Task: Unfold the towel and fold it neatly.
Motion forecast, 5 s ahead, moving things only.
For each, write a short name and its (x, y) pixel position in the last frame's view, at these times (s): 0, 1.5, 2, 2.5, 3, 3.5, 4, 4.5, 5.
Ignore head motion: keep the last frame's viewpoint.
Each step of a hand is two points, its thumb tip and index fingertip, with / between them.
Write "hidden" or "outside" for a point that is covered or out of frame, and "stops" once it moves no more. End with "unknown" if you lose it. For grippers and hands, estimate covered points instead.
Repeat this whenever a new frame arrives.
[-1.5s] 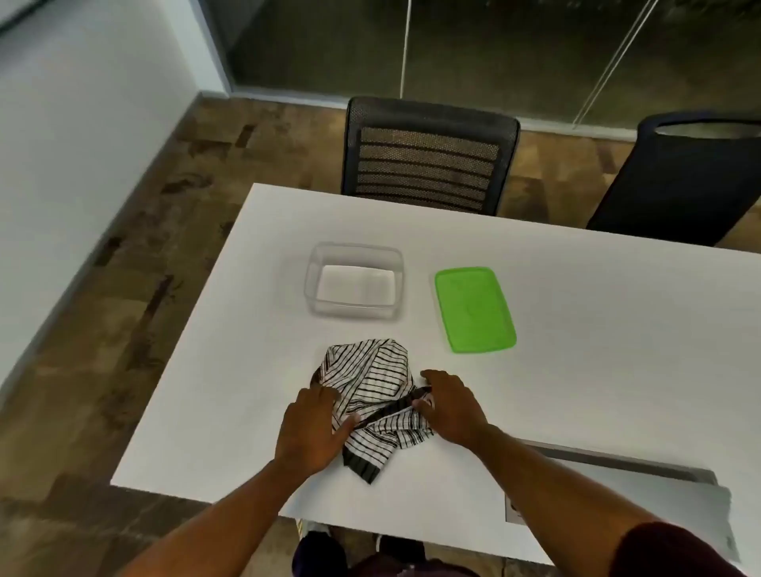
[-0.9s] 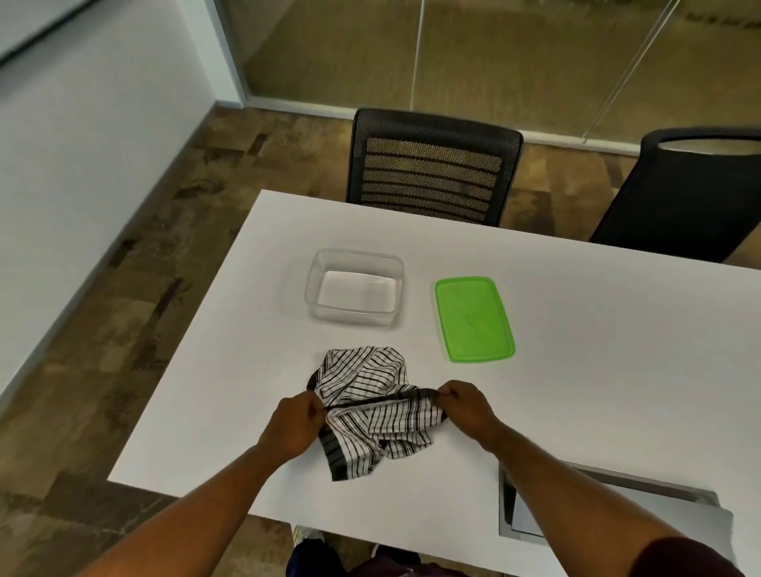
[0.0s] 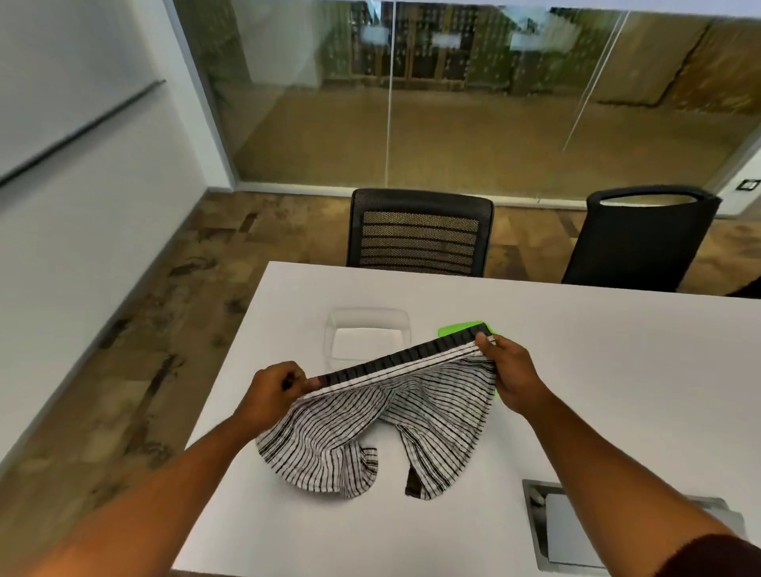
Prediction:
black and white checked towel: (383, 410) (377, 405) (394, 395) (393, 396) (384, 389) (373, 385) (383, 377) (394, 368) (422, 349)
left hand: (318, 383)/(302, 392) (368, 321)/(377, 323) (397, 318)/(399, 314) (401, 319)/(413, 309) (390, 297)/(393, 296) (396, 295)/(397, 294) (394, 291)/(393, 289) (366, 274)/(371, 272) (357, 254)/(375, 243)
right hand: (477, 337)/(469, 342) (402, 327)/(394, 327) (409, 322)/(405, 323) (407, 325)/(411, 316) (382, 344)/(411, 328) (410, 350)/(424, 334) (449, 362)/(450, 346) (496, 315)/(493, 316) (511, 263)/(512, 256)

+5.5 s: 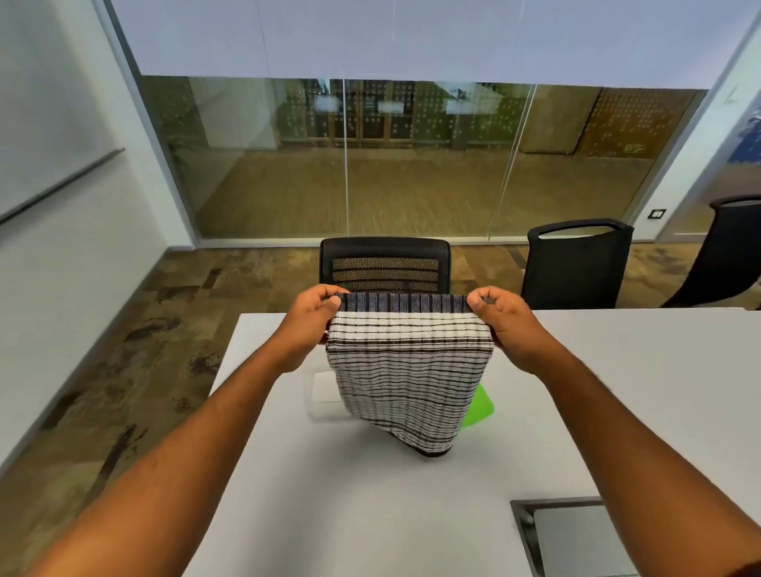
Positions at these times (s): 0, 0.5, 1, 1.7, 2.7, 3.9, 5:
black and white checked towel: (409, 375) (401, 446) (390, 464) (384, 455) (386, 471) (391, 488) (386, 485)
left hand: (336, 298)/(351, 297) (345, 382)/(362, 387) (328, 367)/(339, 369) (326, 476)/(335, 471) (341, 484)/(339, 487) (345, 541)/(334, 554) (335, 535)/(326, 535)
right hand: (468, 298)/(462, 306) (464, 366)/(453, 383) (440, 363)/(440, 366) (439, 477)/(437, 469) (416, 475)/(416, 473) (440, 531)/(445, 533) (434, 538)/(448, 537)

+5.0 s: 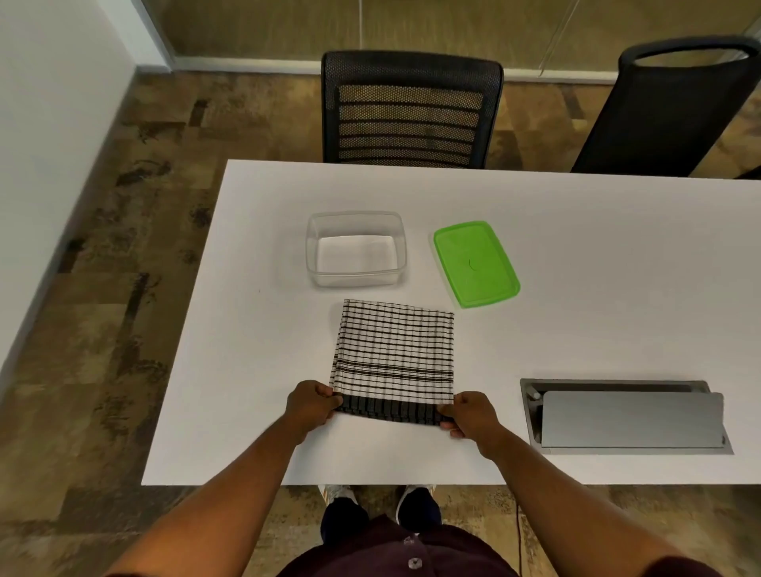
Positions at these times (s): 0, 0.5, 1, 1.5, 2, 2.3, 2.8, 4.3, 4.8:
black and white checked towel: (395, 360) (395, 360) (395, 357) (399, 358) (397, 360) (395, 358) (397, 359) (380, 319) (382, 318)
left hand: (342, 400)/(333, 400) (332, 397)/(330, 402) (334, 402)/(330, 393) (336, 409)/(340, 406) (329, 398)/(332, 402) (327, 394)/(328, 396) (348, 395)/(342, 394) (245, 292)/(247, 285) (247, 288)/(249, 286)
right hand: (439, 409)/(455, 411) (442, 409)/(457, 407) (375, 408)/(371, 397) (360, 400)/(360, 397) (350, 400)/(353, 395) (361, 382)/(364, 384) (368, 385)/(371, 389) (508, 274)/(500, 273) (506, 278)/(505, 270)

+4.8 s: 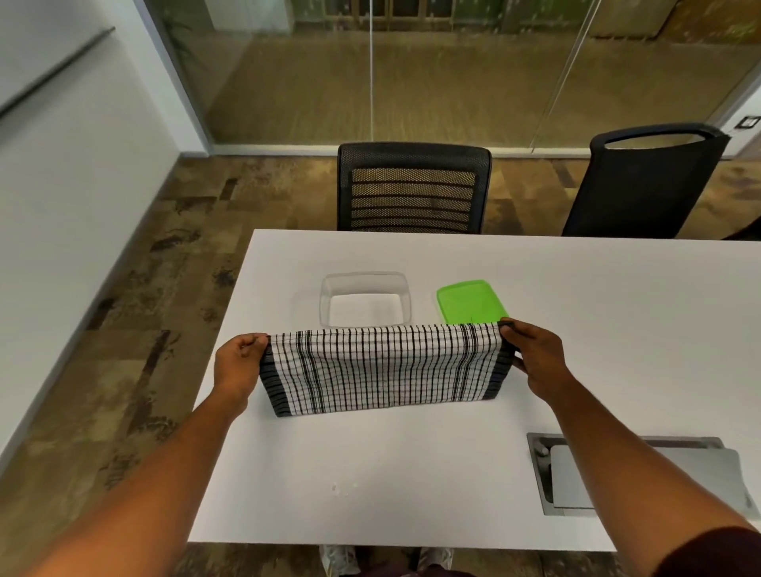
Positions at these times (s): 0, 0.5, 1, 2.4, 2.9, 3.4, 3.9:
black and white checked towel: (388, 368) (381, 368) (375, 392) (358, 369) (350, 357) (353, 363) (376, 342)
left hand: (266, 339)/(268, 337) (363, 322)/(357, 318) (366, 330)/(373, 321) (331, 302)/(349, 305) (336, 298)/(353, 300) (359, 301)/(362, 299) (334, 301)/(335, 285)
right hand: (501, 330)/(500, 322) (396, 326)/(402, 315) (382, 337)/(381, 317) (401, 366)/(414, 335) (386, 378)/(400, 331) (382, 379)/(399, 331) (439, 324)/(443, 334)

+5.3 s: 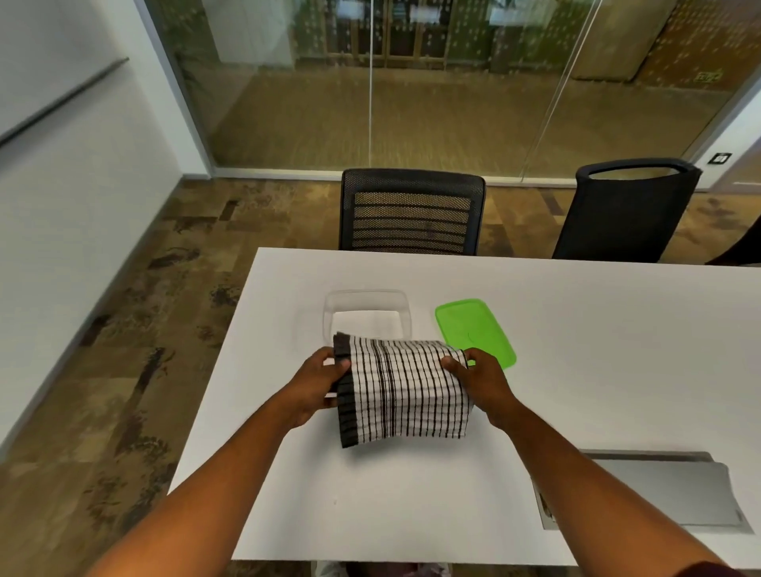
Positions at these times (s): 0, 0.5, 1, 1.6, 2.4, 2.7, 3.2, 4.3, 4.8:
black and white checked towel: (401, 388) (395, 393) (400, 416) (399, 445) (401, 448) (400, 450) (399, 448) (391, 461) (390, 455)
left hand: (349, 362)/(350, 360) (349, 362)/(336, 349) (349, 434)/(352, 420) (352, 440)/(349, 436) (367, 469)/(351, 472) (363, 478)/(348, 477) (341, 434)/(340, 416) (336, 452)/(337, 446) (341, 436)/(343, 434)
right hand: (443, 357)/(453, 368) (451, 364)/(444, 356) (456, 436)/(455, 429) (446, 443)/(452, 444) (456, 455)/(454, 453) (446, 439)/(449, 444) (441, 427)/(450, 430) (358, 437)/(357, 435) (352, 431)/(353, 433)

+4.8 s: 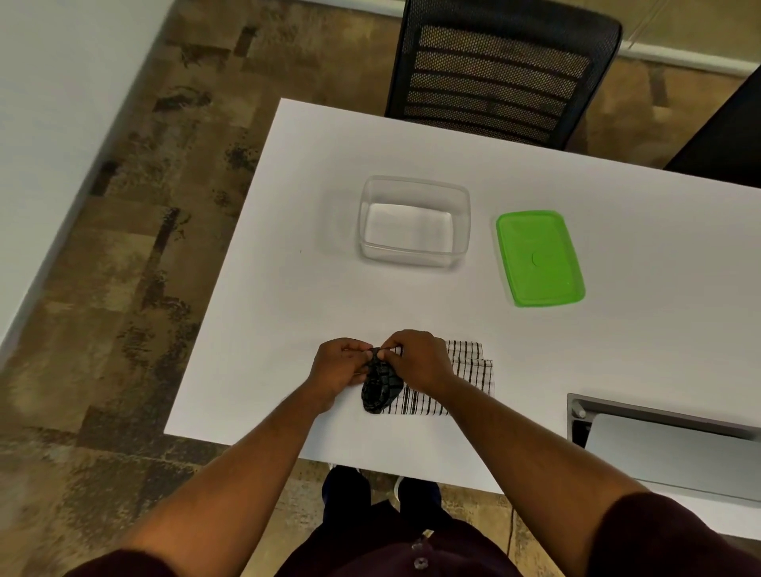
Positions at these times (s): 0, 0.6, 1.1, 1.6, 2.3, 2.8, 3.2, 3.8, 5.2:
black and white checked towel: (422, 383) (421, 382) (423, 383) (424, 376) (430, 373) (440, 340) (451, 331) (430, 378) (419, 375)
left hand: (370, 354)/(371, 351) (375, 348)/(374, 349) (373, 346)/(377, 344) (377, 345)/(383, 343) (393, 359)/(383, 354) (382, 327)/(386, 319) (382, 308)/(386, 302) (374, 348)/(387, 349) (375, 352)/(368, 346)
right hand: (383, 351)/(383, 352) (419, 356)/(410, 346) (391, 371)/(391, 356) (394, 355)/(394, 347) (460, 377)/(448, 329) (481, 337)/(485, 322) (496, 322)/(486, 316) (491, 359)/(484, 379) (471, 350)/(473, 347)

